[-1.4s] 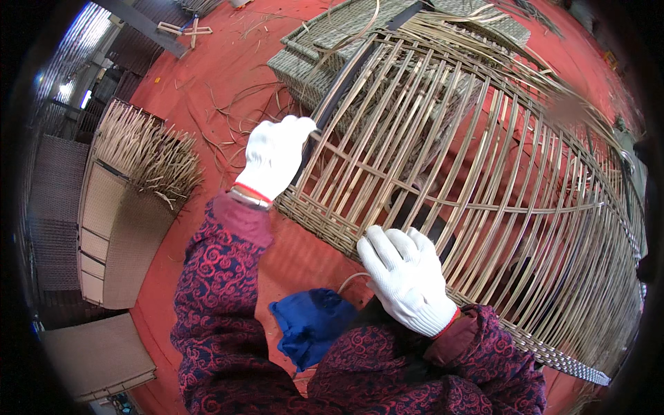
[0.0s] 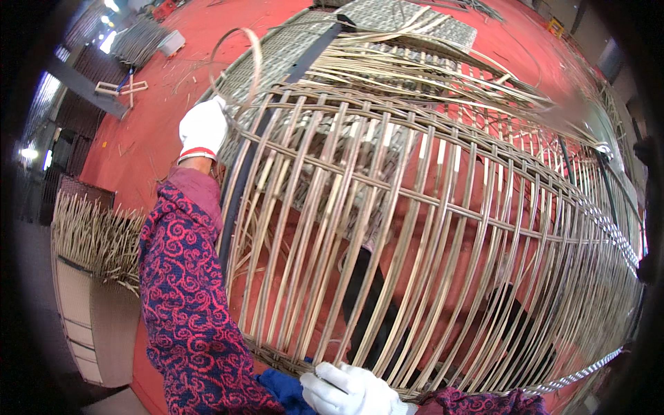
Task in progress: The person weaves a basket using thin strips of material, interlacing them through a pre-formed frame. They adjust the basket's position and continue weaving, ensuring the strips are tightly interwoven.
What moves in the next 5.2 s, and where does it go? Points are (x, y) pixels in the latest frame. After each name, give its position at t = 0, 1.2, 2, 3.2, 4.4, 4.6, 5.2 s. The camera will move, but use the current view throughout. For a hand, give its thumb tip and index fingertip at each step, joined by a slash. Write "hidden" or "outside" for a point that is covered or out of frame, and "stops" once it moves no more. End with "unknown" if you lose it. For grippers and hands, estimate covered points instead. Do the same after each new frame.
woven wicker basket frame: (436, 239) (425, 257) (426, 258) (426, 259) (527, 260) (528, 249) (531, 265)
thin rattan weaving strip: (311, 161) (313, 148) (318, 119) (318, 109) hidden hidden hidden
left hand: (222, 106)/(220, 110) (236, 153)/(245, 144) (232, 110)/(231, 107) (302, 110)/(305, 96) (496, 141)/(507, 120) (500, 149)/(514, 124) (521, 206)/(519, 173)
right hand: (319, 406)/(309, 386) (451, 254)/(456, 203) (454, 201)/(465, 156) (413, 143)/(417, 113) (549, 228)/(557, 204) (579, 229)/(585, 220) (588, 210)/(589, 194)

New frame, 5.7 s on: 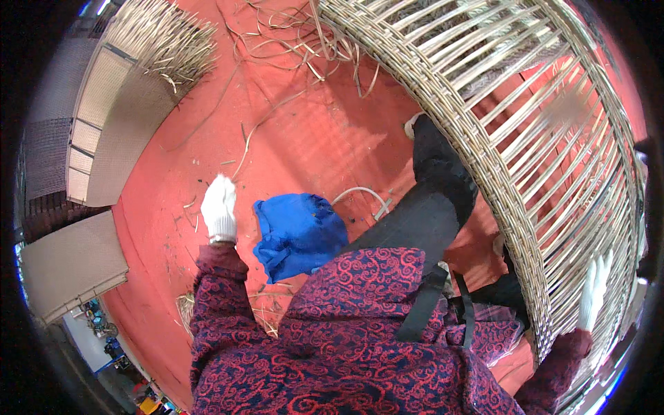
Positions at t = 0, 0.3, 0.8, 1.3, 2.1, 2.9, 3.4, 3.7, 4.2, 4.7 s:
woven wicker basket frame: (550, 156) (562, 150) (555, 131) (555, 149) (573, 344) (573, 344) (573, 344) (573, 344) (582, 308) (555, 181)
pair of long rattan strips: hidden hidden hidden hidden hidden (435, 371) (428, 363) (434, 366) (463, 389) hidden
left hand: (226, 184)/(225, 175) (301, 217)/(305, 207) (336, 249)/(338, 245) (336, 250)/(338, 247) (418, 231)/(416, 224) unknown
right hand: (595, 266)/(600, 254) (536, 311)/(565, 288) (530, 304)/(560, 286) (527, 292)/(554, 275) (460, 349)/(472, 345) (429, 374)/(429, 371) (421, 356)/(423, 355) (431, 363)/(430, 362) (462, 368)/(457, 367) outside

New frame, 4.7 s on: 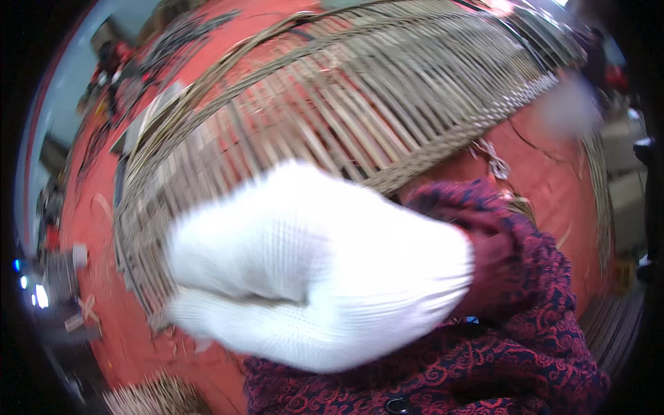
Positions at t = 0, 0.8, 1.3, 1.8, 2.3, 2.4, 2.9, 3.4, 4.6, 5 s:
pair of long rattan strips: (182, 311) (147, 332) (132, 374) outside (209, 389) (221, 385) (229, 362) (244, 361) (224, 352) (225, 339)
left hand: (349, 217)/(360, 184) (155, 318)/(153, 310) (121, 382)/(121, 382) unknown
right hand: (238, 336)/(239, 312) (233, 207)/(227, 194) (402, 54)/(403, 53) (382, 63)/(381, 58) (218, 385)/(223, 378) (226, 383)/(230, 377) (329, 268)/(340, 259) (259, 351)/(263, 344) (203, 342)/(199, 337) (209, 281)/(198, 271)

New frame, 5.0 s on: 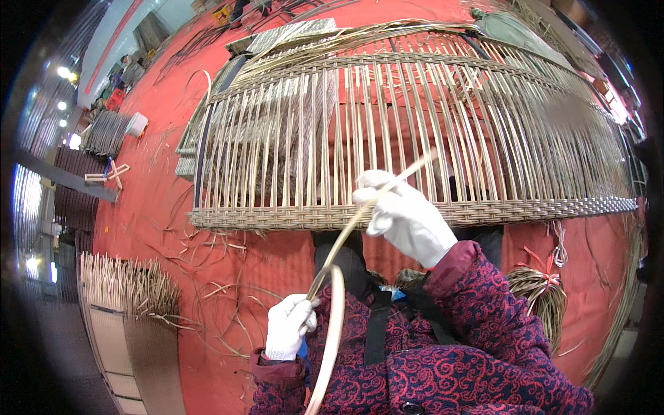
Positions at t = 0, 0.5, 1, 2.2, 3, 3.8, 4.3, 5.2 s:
woven wicker basket frame: (399, 140) (399, 140) (399, 140) (399, 140) (399, 140) (399, 140) (399, 140) (389, 123)
pair of long rattan strips: (330, 259) (341, 263) (358, 259) (355, 251) (379, 234) (374, 234) (374, 242) (275, 261)
left hand: (306, 300)/(315, 299) (302, 307)/(309, 311) (346, 285)/(356, 280) (350, 269)/(352, 247) (362, 262)/(364, 242) (356, 254)/(363, 232) (365, 270)/(372, 257) (273, 277)/(273, 260)
right hand: (383, 193)/(362, 180) (392, 186)/(375, 193) (343, 258)/(332, 266) (365, 241)/(346, 226) (362, 236)/(350, 231) (375, 223)/(362, 224) (367, 251)/(349, 246) (352, 235)/(339, 194)

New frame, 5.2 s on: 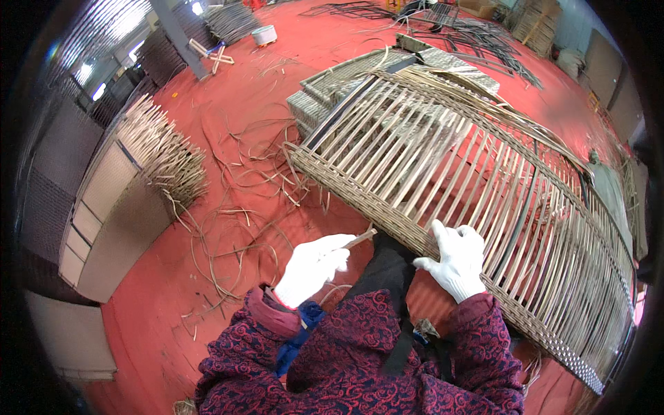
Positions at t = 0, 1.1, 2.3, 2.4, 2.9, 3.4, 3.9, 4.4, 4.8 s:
woven wicker basket frame: (498, 202) (436, 153) stops
pair of long rattan strips: (353, 241) (277, 144) (316, 139) (311, 140) (320, 144) (300, 150) (288, 135) (351, 172) (329, 167)
left hand: (342, 253)/(349, 239) (272, 82)/(277, 75) (306, 142)/(313, 142) (303, 144)/(309, 145) (315, 146)/(323, 144) (262, 153)/(269, 156) (226, 101)/(229, 99) (342, 173)/(347, 169) (320, 165)/(320, 166)
right hand: (421, 266)/(436, 227) (357, 156)/(347, 140) (335, 135)/(328, 131) (335, 136)/(327, 132) (326, 142)/(333, 132) (341, 145)/(341, 144) (357, 170)/(357, 170) (356, 171)/(355, 170) (336, 152)/(336, 151)

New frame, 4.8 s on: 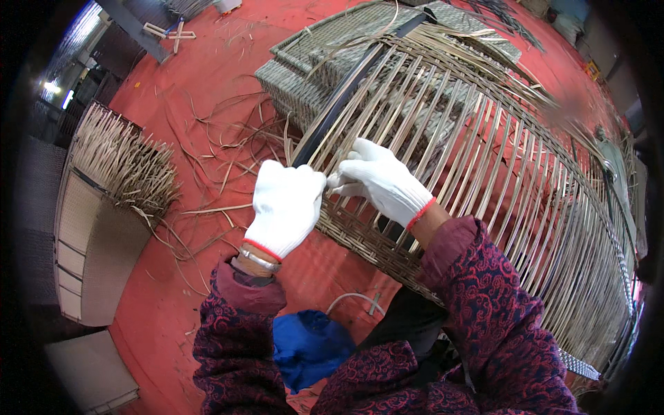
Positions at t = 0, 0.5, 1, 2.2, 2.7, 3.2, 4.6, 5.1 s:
pair of long rattan strips: (327, 185) (346, 163) (326, 166) (355, 165) (362, 151) (388, 168) (414, 177) (412, 183)
left hand: (313, 181)/(313, 182) (337, 160)/(340, 147) (344, 192)/(339, 190) (365, 211)/(363, 210) (379, 192)/(378, 187) (409, 219)/(405, 215) (449, 235)/(455, 227) (432, 237)/(421, 238)
right hand: (336, 166)/(334, 159) (379, 181)/(374, 193) (381, 181)/(373, 167) (428, 182)/(421, 167) (396, 204)/(392, 210) (441, 223)/(432, 214) (472, 260)/(463, 268) (447, 241)/(440, 240)

